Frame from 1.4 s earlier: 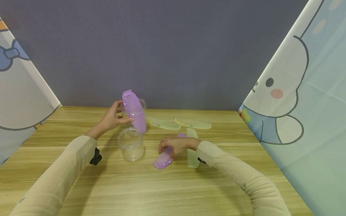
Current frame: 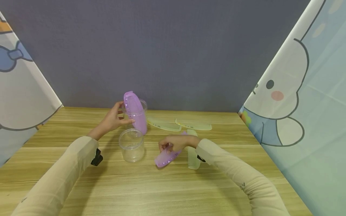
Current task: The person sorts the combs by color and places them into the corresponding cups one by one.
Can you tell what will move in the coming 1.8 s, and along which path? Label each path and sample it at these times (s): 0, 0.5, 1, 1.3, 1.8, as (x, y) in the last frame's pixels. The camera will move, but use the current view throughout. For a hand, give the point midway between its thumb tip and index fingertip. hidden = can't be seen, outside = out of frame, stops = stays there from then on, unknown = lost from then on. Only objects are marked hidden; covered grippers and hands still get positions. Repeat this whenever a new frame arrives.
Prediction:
purple comb: (171, 153) (169, 144) (170, 126) (169, 115) hidden
right hand: (164, 155) (163, 144) (164, 122) (166, 108) unknown

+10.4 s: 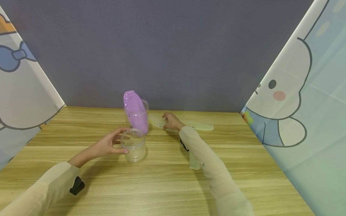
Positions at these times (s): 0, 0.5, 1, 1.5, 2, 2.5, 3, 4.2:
pale yellow comb: (164, 125) (163, 124) (164, 123) (165, 118) (168, 112) (168, 108) (164, 102) (141, 111)
right hand: (161, 123) (162, 120) (163, 119) (163, 113) (167, 108) (168, 104) (166, 99) (143, 109)

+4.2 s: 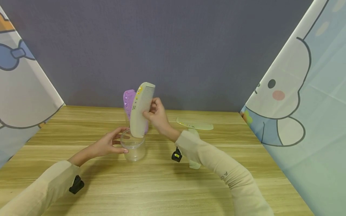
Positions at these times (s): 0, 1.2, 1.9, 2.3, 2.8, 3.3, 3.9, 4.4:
pale yellow comb: (141, 110) (137, 126) (138, 132) stops
right hand: (143, 108) (137, 122) (138, 126) (139, 125) (139, 125) (141, 124) (152, 122) (168, 126)

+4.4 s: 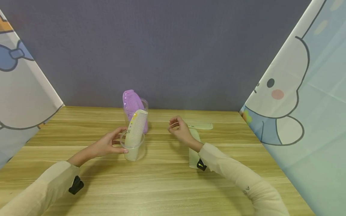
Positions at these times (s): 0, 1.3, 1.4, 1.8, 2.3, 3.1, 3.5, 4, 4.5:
pale yellow comb: (194, 152) (194, 152) (194, 152) (195, 148) (195, 148) (195, 146) (194, 145) (193, 142) (192, 135)
right hand: (168, 126) (192, 135) (192, 135) (192, 135) (191, 134) (194, 130) (194, 127) (194, 122) (192, 115)

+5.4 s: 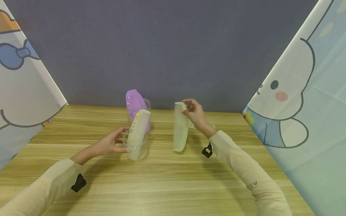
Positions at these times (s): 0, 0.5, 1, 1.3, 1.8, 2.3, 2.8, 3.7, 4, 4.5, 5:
pale yellow comb: (181, 127) (171, 121) (164, 112) (160, 109) (151, 110) (142, 122) (139, 129) (138, 133) stops
right hand: (181, 106) (172, 99) (167, 89) (164, 85) (156, 89) (148, 102) (143, 111) (140, 115) stops

